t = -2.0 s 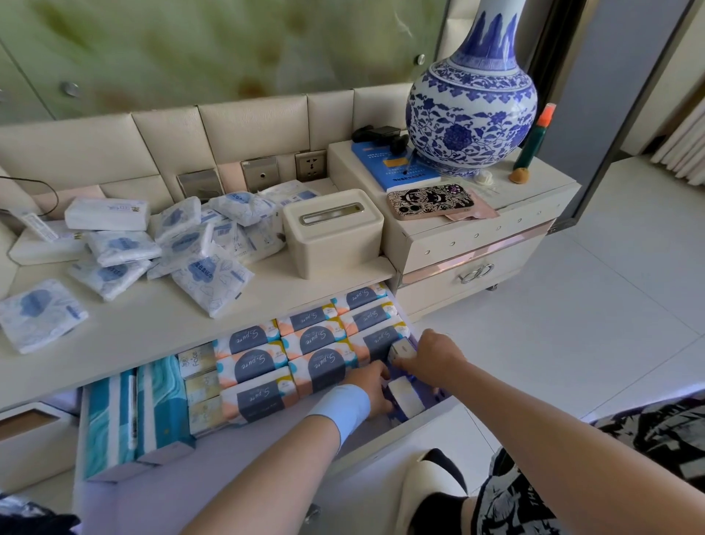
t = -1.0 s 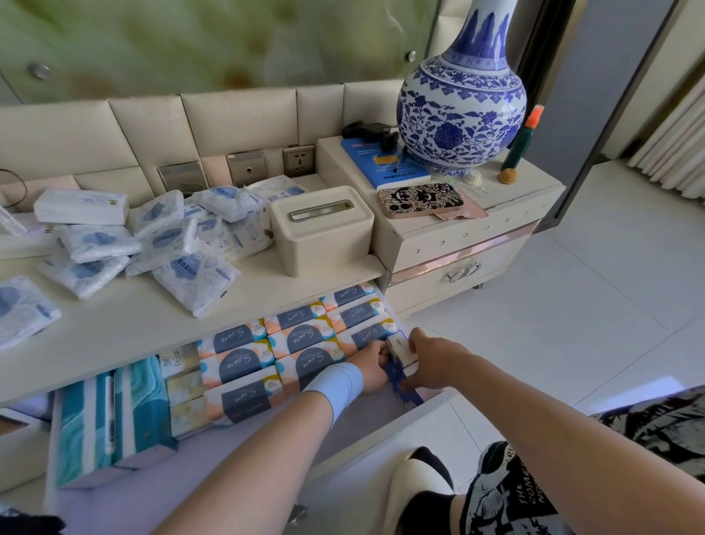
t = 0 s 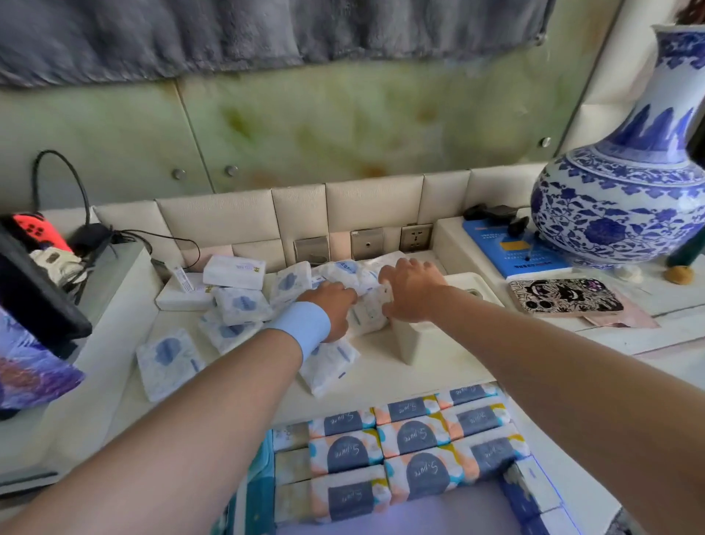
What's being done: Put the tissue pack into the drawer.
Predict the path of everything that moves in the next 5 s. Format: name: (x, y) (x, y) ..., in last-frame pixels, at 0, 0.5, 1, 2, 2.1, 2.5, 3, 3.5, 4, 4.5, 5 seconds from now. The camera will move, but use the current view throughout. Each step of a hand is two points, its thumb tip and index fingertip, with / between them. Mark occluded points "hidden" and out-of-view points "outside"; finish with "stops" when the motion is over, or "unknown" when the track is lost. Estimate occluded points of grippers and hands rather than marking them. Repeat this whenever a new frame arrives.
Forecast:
small beige tissue pack: hidden (361, 275) (347, 276) (360, 265) (356, 261) (372, 273) (371, 271) (342, 265) (277, 377) outside (255, 514)
small beige tissue pack: hidden hidden hidden hidden hidden hidden hidden (383, 252) (309, 397) outside (311, 501)
left hand: (342, 316)/(355, 294) (371, 293)/(363, 253) (355, 280)/(350, 259) (357, 268)/(358, 254) (353, 264)/(352, 251) (371, 277)/(370, 269) (371, 273)/(370, 263) (336, 265)/(339, 250) (278, 388)/(284, 368) outside/(251, 532) (242, 521)/(251, 488)
right hand: (384, 305)/(382, 280) (373, 266)/(367, 268) (358, 278)/(351, 274) (391, 280)/(396, 270) (413, 261)/(410, 261) (408, 290)/(424, 264) (394, 296)/(418, 279) (362, 248)/(365, 236) (274, 399)/(280, 374) outside (305, 458)/(289, 477)

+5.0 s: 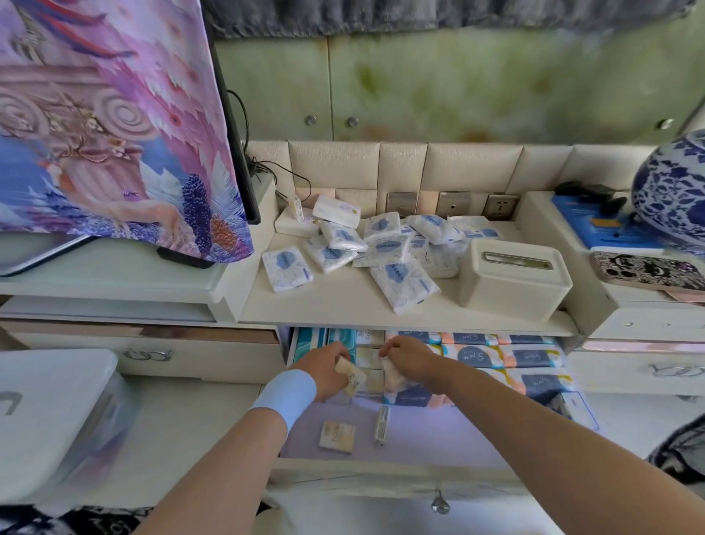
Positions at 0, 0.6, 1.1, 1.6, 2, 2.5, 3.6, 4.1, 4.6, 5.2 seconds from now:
small beige tissue pack: (350, 375) (338, 367) (340, 371) (339, 369) (339, 370) (371, 378) (370, 370) stops
small beige tissue pack: (393, 375) (369, 345) (363, 356) (358, 356) (365, 356) (374, 351) (374, 351) hidden hidden hidden
small beige tissue pack: (381, 425) (381, 425) (381, 425) (381, 425) (381, 425) (381, 425) (369, 409) (376, 358) (368, 354) (370, 345)
small beige tissue pack: (337, 437) (337, 437) (337, 437) (337, 437) (337, 437) (337, 437) (337, 437) (349, 452) (360, 458) (367, 382)
left hand: (342, 376)/(348, 359) (328, 362)/(342, 350) (327, 369)/(337, 364) (321, 376)/(334, 362) (323, 376)/(336, 361) (364, 383)/(371, 367) (344, 401)/(344, 406) (340, 454)/(341, 431) (357, 447)/(356, 441) (359, 368)/(364, 366)
right hand: (390, 348)/(378, 357) (376, 347)/(374, 345) (371, 390)/(362, 365) (367, 362)/(363, 353) (378, 368)/(369, 364) (406, 388)/(409, 347) (380, 411)/(374, 409) (383, 357)/(373, 344) (380, 354)/(376, 345) (369, 397)/(368, 365)

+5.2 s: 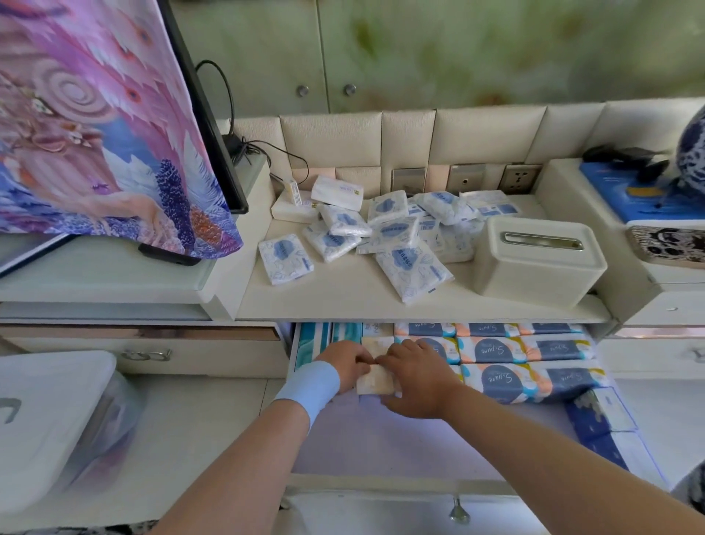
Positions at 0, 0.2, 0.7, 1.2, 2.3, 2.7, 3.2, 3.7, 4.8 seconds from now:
white tissue pack with gold logo: (337, 193) (337, 193) (337, 193) (337, 193) (337, 193) (337, 193) (337, 193) (328, 187) (349, 208)
left hand: (366, 365)/(372, 363) (366, 367)/(373, 364) (364, 370)/(367, 365) (369, 374)/(366, 365) (326, 288)/(329, 270) (305, 257)/(299, 235) (299, 250)/(279, 222) (300, 214)/(298, 199) (316, 208)/(307, 201)
right hand: (378, 398)/(376, 362) (382, 409)/(382, 375) (377, 391)/(374, 366) (371, 383)/(379, 364) (366, 286)/(366, 270) (312, 224)/(303, 206) (282, 194)/(284, 194) (337, 194)/(338, 175) (345, 230)/(341, 195)

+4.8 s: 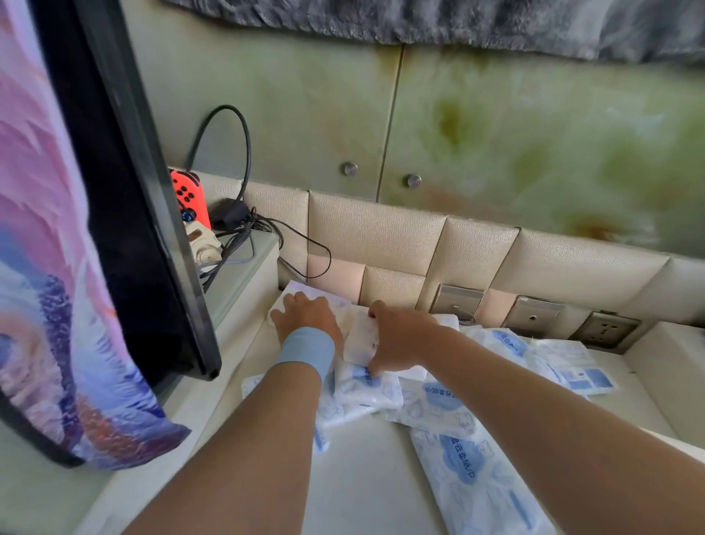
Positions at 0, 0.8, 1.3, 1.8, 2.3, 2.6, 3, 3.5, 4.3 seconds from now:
white tissue pack with gold logo: (380, 336) (399, 346) (390, 376) (416, 477) outside outside outside stops
white tissue pack with gold logo: (314, 306) (328, 326) (341, 330) (370, 353) outside outside outside stops
left hand: (332, 322)/(320, 306) (357, 320)/(311, 301) (345, 359)/(331, 308) (381, 392)/(347, 323) outside outside outside outside outside
right hand: (370, 373)/(371, 311) (391, 372)/(386, 303) (381, 404)/(386, 334) (396, 496)/(413, 392) outside outside outside outside outside

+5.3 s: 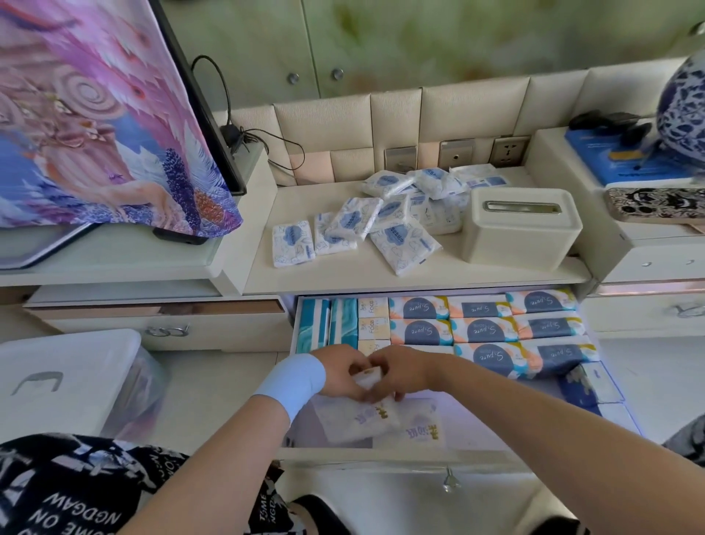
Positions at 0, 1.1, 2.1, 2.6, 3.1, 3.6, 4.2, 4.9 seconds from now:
white tissue pack with gold logo: (412, 426) (412, 426) (378, 410) (327, 418) (310, 419) (312, 393) stops
white tissue pack with gold logo: (355, 410) (332, 413) (341, 436) hidden hidden hidden hidden hidden
soft white tissue pack with blue cloud: (404, 244) (404, 244) (404, 244) (404, 244) (404, 244) (404, 244) (405, 247) (353, 240)
left hand: (368, 395)/(370, 376) (310, 392)/(323, 367) (376, 418)/(375, 383) (316, 394)/(334, 372) (315, 409)/(322, 377) (356, 298)/(357, 288) (389, 256)/(395, 237) (339, 235)/(335, 236)
right hand: (369, 396)/(361, 379) (341, 404)/(348, 403) (389, 418)/(385, 395) (345, 403)/(342, 407) (326, 397)/(322, 402) (387, 278)/(382, 276) (420, 243)/(424, 248) (408, 228)/(399, 203)

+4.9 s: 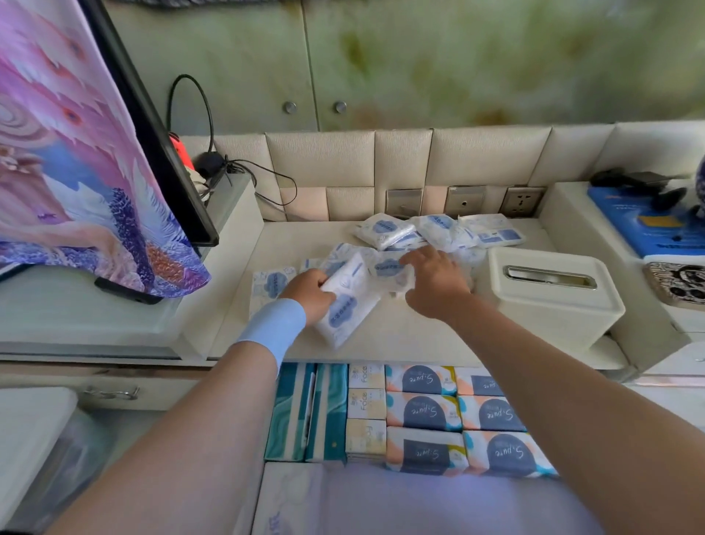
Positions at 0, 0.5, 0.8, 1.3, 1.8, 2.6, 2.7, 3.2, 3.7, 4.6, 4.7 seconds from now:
soft white tissue pack with blue cloud: (347, 300) (334, 322) (342, 366) (328, 493) (342, 493) (325, 497) (325, 498) (322, 512) stops
soft white tissue pack with blue cloud: (390, 271) (383, 276) (408, 338) (418, 492) (373, 495) (338, 499) (337, 499) (335, 514) (337, 520) (340, 512) (340, 512)
left hand: (331, 294)/(326, 295) (312, 315)/(315, 299) (320, 365)/(327, 357) (319, 497)/(309, 484) (346, 509)/(327, 493) (329, 489)/(328, 441) (328, 494)/(326, 454) (324, 462)/(316, 457) outside/(338, 453) (270, 328)/(278, 303) (274, 321)/(279, 302)
right hand: (414, 290)/(404, 259) (402, 275)/(403, 269) (428, 321)/(432, 327) (430, 483)/(432, 479) (375, 526)/(379, 505) (339, 487)/(345, 460) (338, 481)/(339, 461) (347, 495)/(340, 506) (328, 521)/(332, 490) (334, 320)/(337, 284) (331, 318)/(335, 273)

